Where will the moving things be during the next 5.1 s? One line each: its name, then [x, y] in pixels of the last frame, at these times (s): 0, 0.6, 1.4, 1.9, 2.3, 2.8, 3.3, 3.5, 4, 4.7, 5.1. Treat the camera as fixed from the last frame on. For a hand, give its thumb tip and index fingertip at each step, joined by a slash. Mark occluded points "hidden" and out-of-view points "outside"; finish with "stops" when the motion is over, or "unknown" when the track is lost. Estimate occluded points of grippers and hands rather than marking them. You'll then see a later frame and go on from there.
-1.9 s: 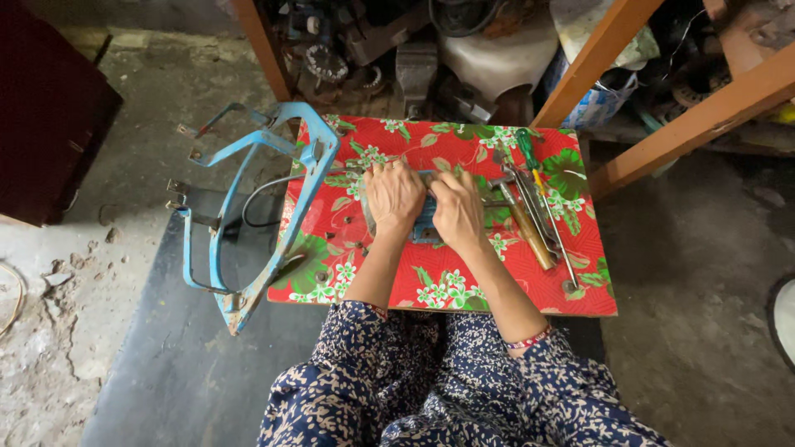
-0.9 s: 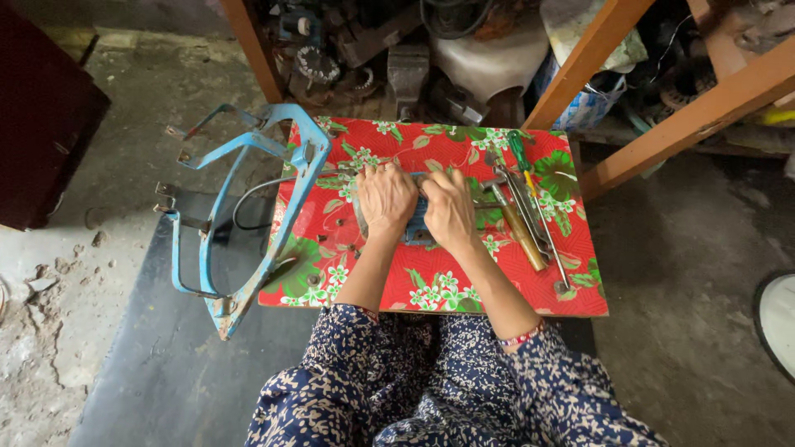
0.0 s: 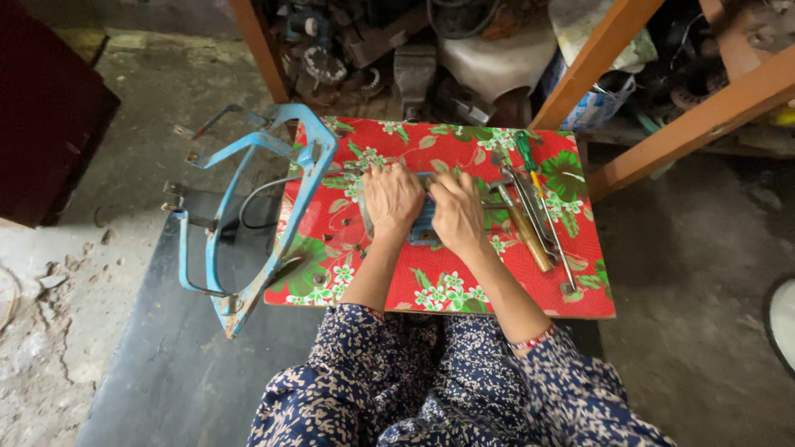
rusty blue electric motor: [420, 211] [419, 211] [421, 206] [418, 207] [413, 206] [414, 202] [410, 201] stops
small piece of sandpaper: hidden hidden [469, 151] [440, 172] [438, 181] [444, 180] hidden hidden hidden [429, 173] [430, 173]
left hand: [408, 170]/[401, 177] [406, 170]/[400, 178] [395, 163]/[391, 165] [396, 168]/[375, 174] [404, 157]/[395, 166] [403, 154]/[384, 151] [408, 156]/[395, 148] stops
right hand: [436, 195]/[429, 185] [437, 183]/[432, 177] [480, 143]/[467, 149] [438, 177]/[432, 173] [449, 190]/[442, 182] [451, 185]/[440, 177] [447, 191]/[435, 183] [446, 193]/[432, 182] [447, 194]/[435, 184] [442, 185]/[431, 181] [451, 192]/[439, 182]

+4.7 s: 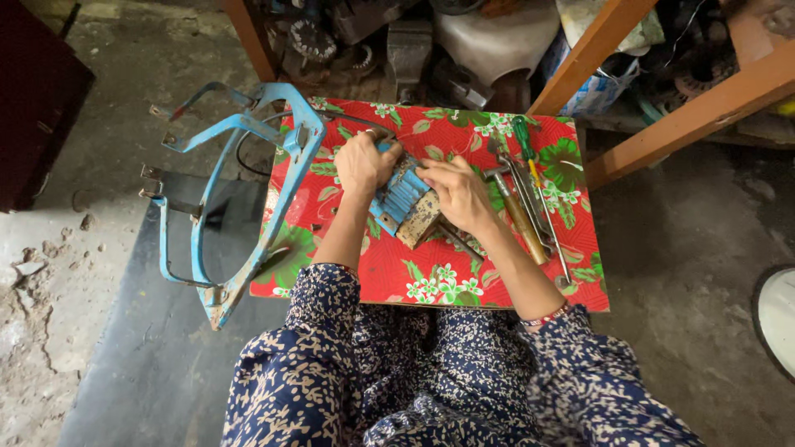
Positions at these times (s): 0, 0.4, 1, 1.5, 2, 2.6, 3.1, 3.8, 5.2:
right hand: [433, 180]/[422, 175] [442, 187]/[431, 176] [433, 179]/[421, 173] [434, 187]/[421, 177] [443, 199]/[422, 188] [439, 189]/[420, 184] [448, 180]/[438, 172] [437, 189]/[424, 179] [430, 188]/[421, 181]

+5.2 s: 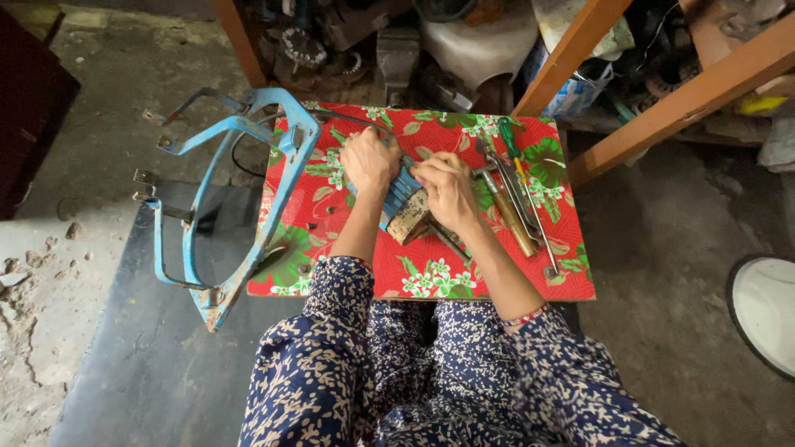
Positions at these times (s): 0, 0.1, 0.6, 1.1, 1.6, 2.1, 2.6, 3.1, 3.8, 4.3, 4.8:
rusty blue electric motor: [395, 191] [394, 193] [394, 193] [397, 192] [396, 190] [397, 191] [395, 192] [400, 190] [413, 179] [390, 209] [410, 193]
left hand: [392, 137]/[377, 140] [393, 139]/[380, 141] [389, 133]/[376, 135] [393, 138]/[379, 141] [394, 135]/[379, 137] [392, 133]/[377, 140] [395, 136]/[379, 140] [387, 129]/[381, 138] [386, 130]/[363, 135] [340, 190]/[347, 185] [399, 142]/[369, 143]
right hand: [425, 183]/[417, 177] [426, 181]/[416, 173] [432, 181]/[422, 173] [431, 180]/[421, 173] [430, 179]/[420, 171] [429, 180]/[421, 171] [432, 188]/[424, 178] [436, 165]/[431, 160] [470, 188]/[470, 186] [442, 231]/[450, 216] [460, 204]/[461, 197]

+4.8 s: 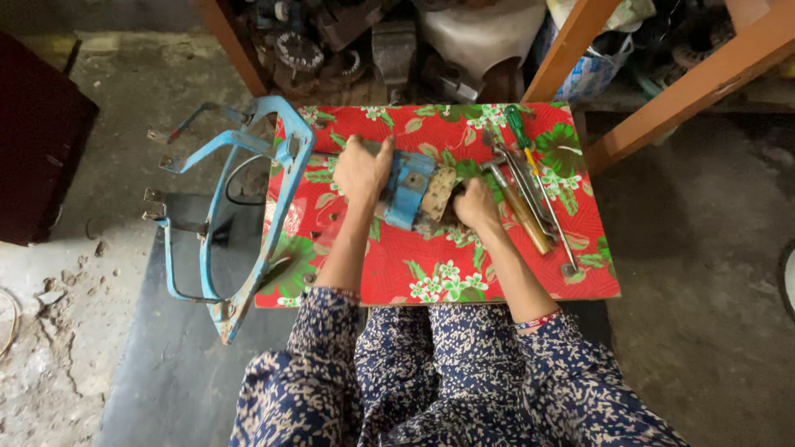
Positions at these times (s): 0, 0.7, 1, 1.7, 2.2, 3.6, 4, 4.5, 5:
rusty blue electric motor: [406, 189] [404, 170] [398, 174] [392, 170] [394, 170] [399, 171] stops
small piece of sandpaper: hidden hidden [435, 174] [405, 160] [404, 159] [423, 158] [421, 158] [417, 156] [412, 158]
left hand: [389, 137]/[359, 140] [405, 114]/[379, 118] [403, 118]/[380, 124] [409, 116]/[373, 122] [407, 115]/[374, 118] [407, 115]/[381, 122] stops
right hand: [460, 196]/[461, 188] [442, 164]/[424, 150] [428, 171]/[423, 152] [418, 167]/[409, 152] [419, 167]/[411, 158] [428, 171]/[423, 163] [429, 169]/[422, 161] stops

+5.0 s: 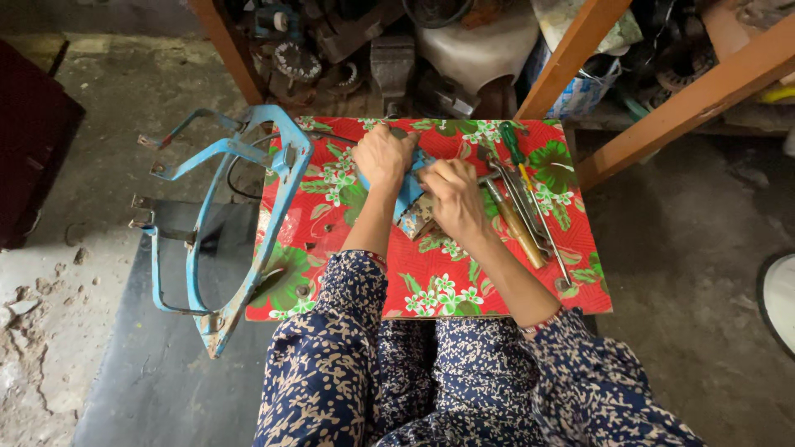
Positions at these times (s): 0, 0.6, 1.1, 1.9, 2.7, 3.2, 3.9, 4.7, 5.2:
rusty blue electric motor: [404, 186] [403, 186] [408, 186] [412, 185] [412, 183] [409, 180] [429, 166] [428, 171] [405, 174]
left hand: [415, 135]/[386, 137] [417, 133]/[385, 137] [415, 133]/[386, 133] [417, 133]/[390, 139] [418, 132]/[390, 136] [385, 116]/[383, 135] [393, 143]/[386, 141] [391, 131]/[384, 121] [365, 143]/[363, 131]
right hand: [430, 184]/[423, 177] [433, 185]/[425, 178] [457, 195]/[444, 193] [462, 166]/[454, 149] [461, 186]/[455, 180] [447, 169]/[444, 158] [475, 147]/[465, 148] [466, 150]/[463, 147] [449, 164]/[444, 164]

